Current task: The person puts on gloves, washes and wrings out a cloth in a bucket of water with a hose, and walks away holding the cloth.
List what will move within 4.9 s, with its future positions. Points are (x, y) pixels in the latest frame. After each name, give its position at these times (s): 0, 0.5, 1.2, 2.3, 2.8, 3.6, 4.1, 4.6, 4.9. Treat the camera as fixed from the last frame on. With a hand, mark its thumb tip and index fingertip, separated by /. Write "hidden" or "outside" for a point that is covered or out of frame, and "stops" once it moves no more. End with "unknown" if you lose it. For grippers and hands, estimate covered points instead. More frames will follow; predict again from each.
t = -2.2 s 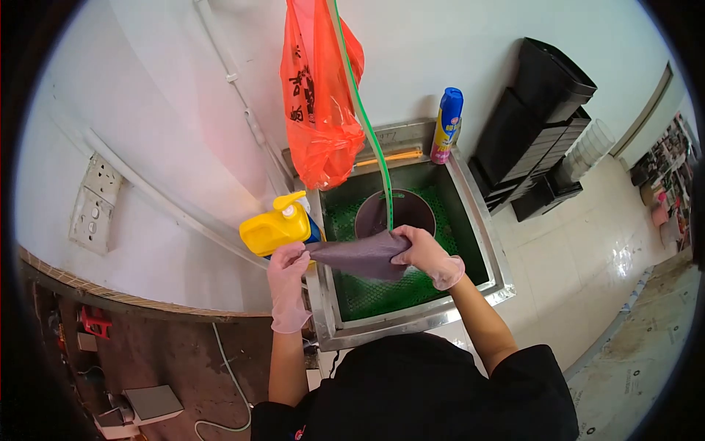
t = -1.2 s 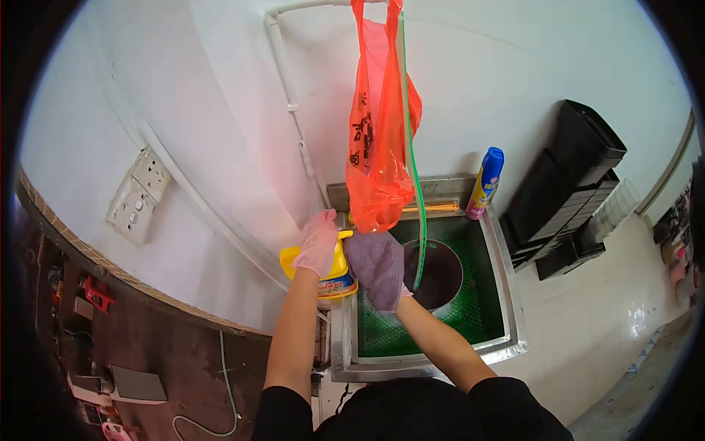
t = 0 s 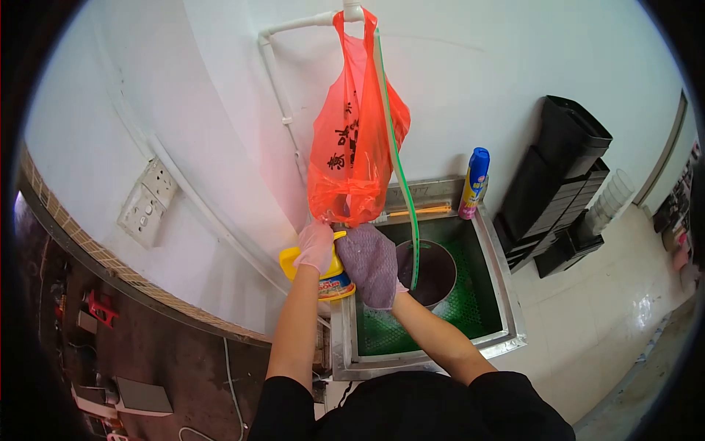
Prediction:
purple cloth: (369, 262) (394, 287) (425, 301) (362, 307) (366, 310) (362, 313) (366, 308) (385, 307) (378, 302)
left hand: (323, 223)/(324, 229) (315, 224)/(319, 221) (401, 294)/(410, 281) (336, 291)/(354, 276) (342, 298)/(360, 284) (342, 302)/(356, 289) (346, 301)/(360, 288) (370, 310)/(374, 295) (357, 297)/(376, 289)
right hand: (344, 245)/(342, 233) (375, 279)/(367, 261) (425, 299)/(422, 282) (403, 318)/(406, 295) (422, 52)/(414, 42) (359, 13)/(367, 2) (426, 275)/(422, 272) (412, 294)/(404, 290) (395, 298)/(391, 285)

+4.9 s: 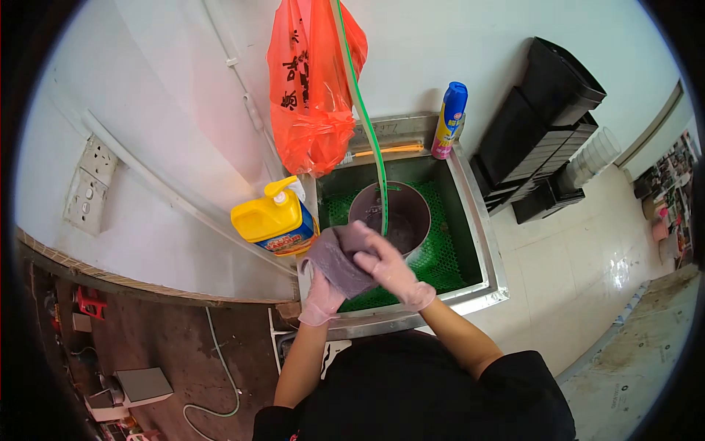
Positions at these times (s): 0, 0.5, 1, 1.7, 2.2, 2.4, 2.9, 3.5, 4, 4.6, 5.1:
purple cloth: (342, 258) (327, 268) (331, 270) (340, 282) (349, 275) (353, 265) (349, 257) (350, 265) (334, 269) (341, 272) (348, 275)
left hand: (318, 254)/(339, 243) (301, 255)/(322, 248) (298, 258)/(320, 246) (309, 265)/(328, 261) (318, 255)/(338, 252) (324, 244)/(345, 241) (321, 238)/(339, 234) (320, 245)/(338, 242) (303, 253)/(320, 246) (310, 256)/(325, 250) (314, 265)/(333, 256)
right hand: (361, 254)/(355, 238) (362, 298)/(354, 280) (371, 288)/(367, 276) (404, 266)/(396, 254) (412, 271)/(397, 254) stops

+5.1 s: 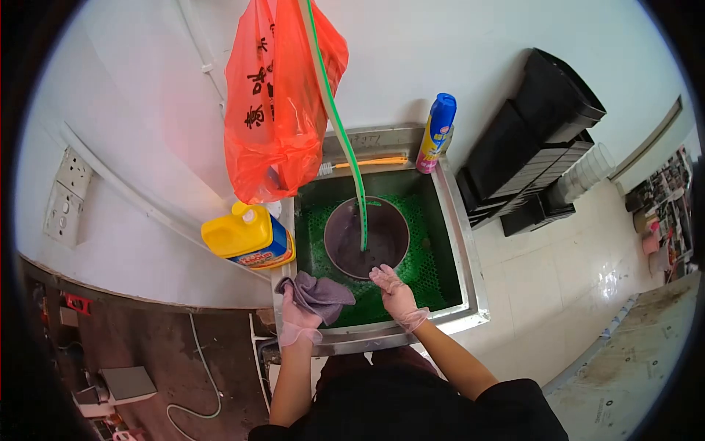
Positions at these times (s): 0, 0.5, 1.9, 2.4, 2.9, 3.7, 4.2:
purple cloth: (319, 295) (301, 303) (301, 305) (314, 317) (418, 293) (453, 385) (488, 401)
blue and yellow spray can: (435, 133) (435, 133) (435, 133) (438, 134) (499, 233) (528, 368) (552, 390)
left hand: (285, 283)/(305, 275) (268, 292)/(288, 284) (271, 290)/(291, 285) (279, 309)/(298, 298) (394, 273)/(418, 267) (454, 368)/(474, 362) (494, 379)/(510, 387)
right hand: (387, 290)/(371, 274) (385, 288)/(369, 274) (421, 157)/(456, 129) (434, 118)/(468, 109) (540, 207)/(539, 181) (572, 355)/(592, 352) (590, 398)/(606, 393)

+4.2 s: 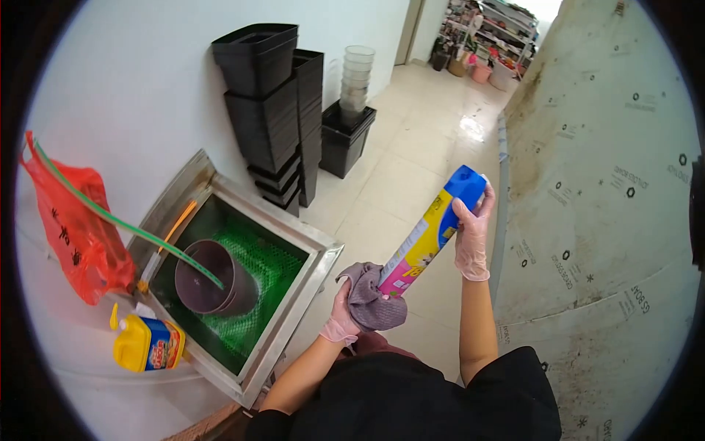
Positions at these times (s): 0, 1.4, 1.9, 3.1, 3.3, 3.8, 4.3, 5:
purple cloth: (371, 297) (278, 307) (289, 286) (209, 387) (210, 409) (207, 411) (202, 389) (202, 394)
blue and yellow spray can: (430, 234) (511, 282) (499, 371) (399, 198) (316, 174) (211, 162) (201, 156) (201, 156)
left hand: (350, 277)/(377, 269) (253, 291)/(265, 278) (265, 273)/(281, 257) (178, 392)/(175, 373) (183, 415)/(178, 396) (189, 424)/(182, 407) (184, 406)/(177, 389) (185, 410)/(178, 391)
right hand: (458, 201)/(485, 182) (523, 259)/(539, 251) (508, 359)/(524, 350) (390, 190)/(415, 154) (301, 174)/(320, 127) (193, 161)/(197, 115) (187, 156)/(188, 116) (185, 152)/(192, 111)

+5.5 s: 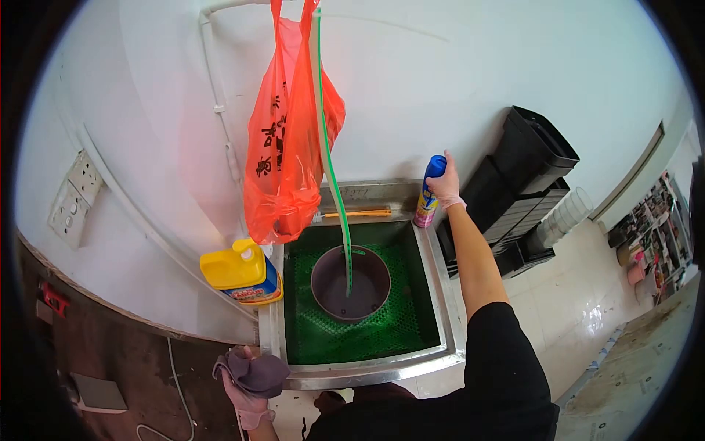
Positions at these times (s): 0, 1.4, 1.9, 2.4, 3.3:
purple cloth: (253, 373) (262, 365) (253, 385) (244, 404) (442, 385)
right hand: (430, 179)/(448, 151) (392, 58)/(390, 43) unknown

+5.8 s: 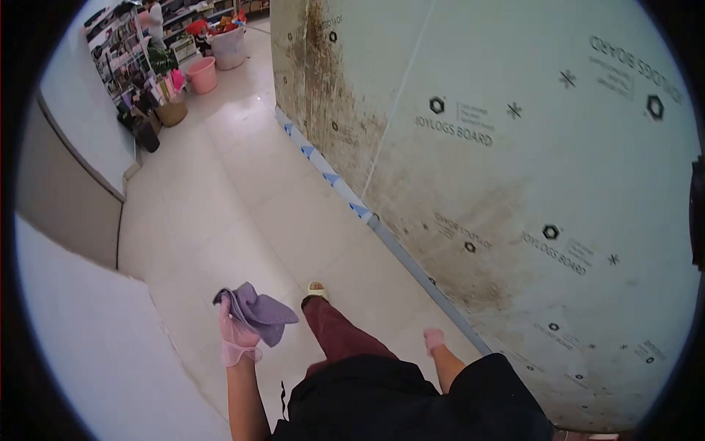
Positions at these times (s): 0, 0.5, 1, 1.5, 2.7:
purple cloth: (259, 312) (214, 168) (234, 74) (267, 40) (228, 34)
left hand: (221, 296)/(238, 291) (191, 157)/(204, 152) (226, 68)/(237, 66) (260, 31)/(270, 31) (223, 25)/(227, 28)
right hand: (424, 336)/(425, 339) (306, 175)/(308, 179) (266, 102)/(270, 108) (281, 45)/(278, 52) (226, 39)/(229, 38)

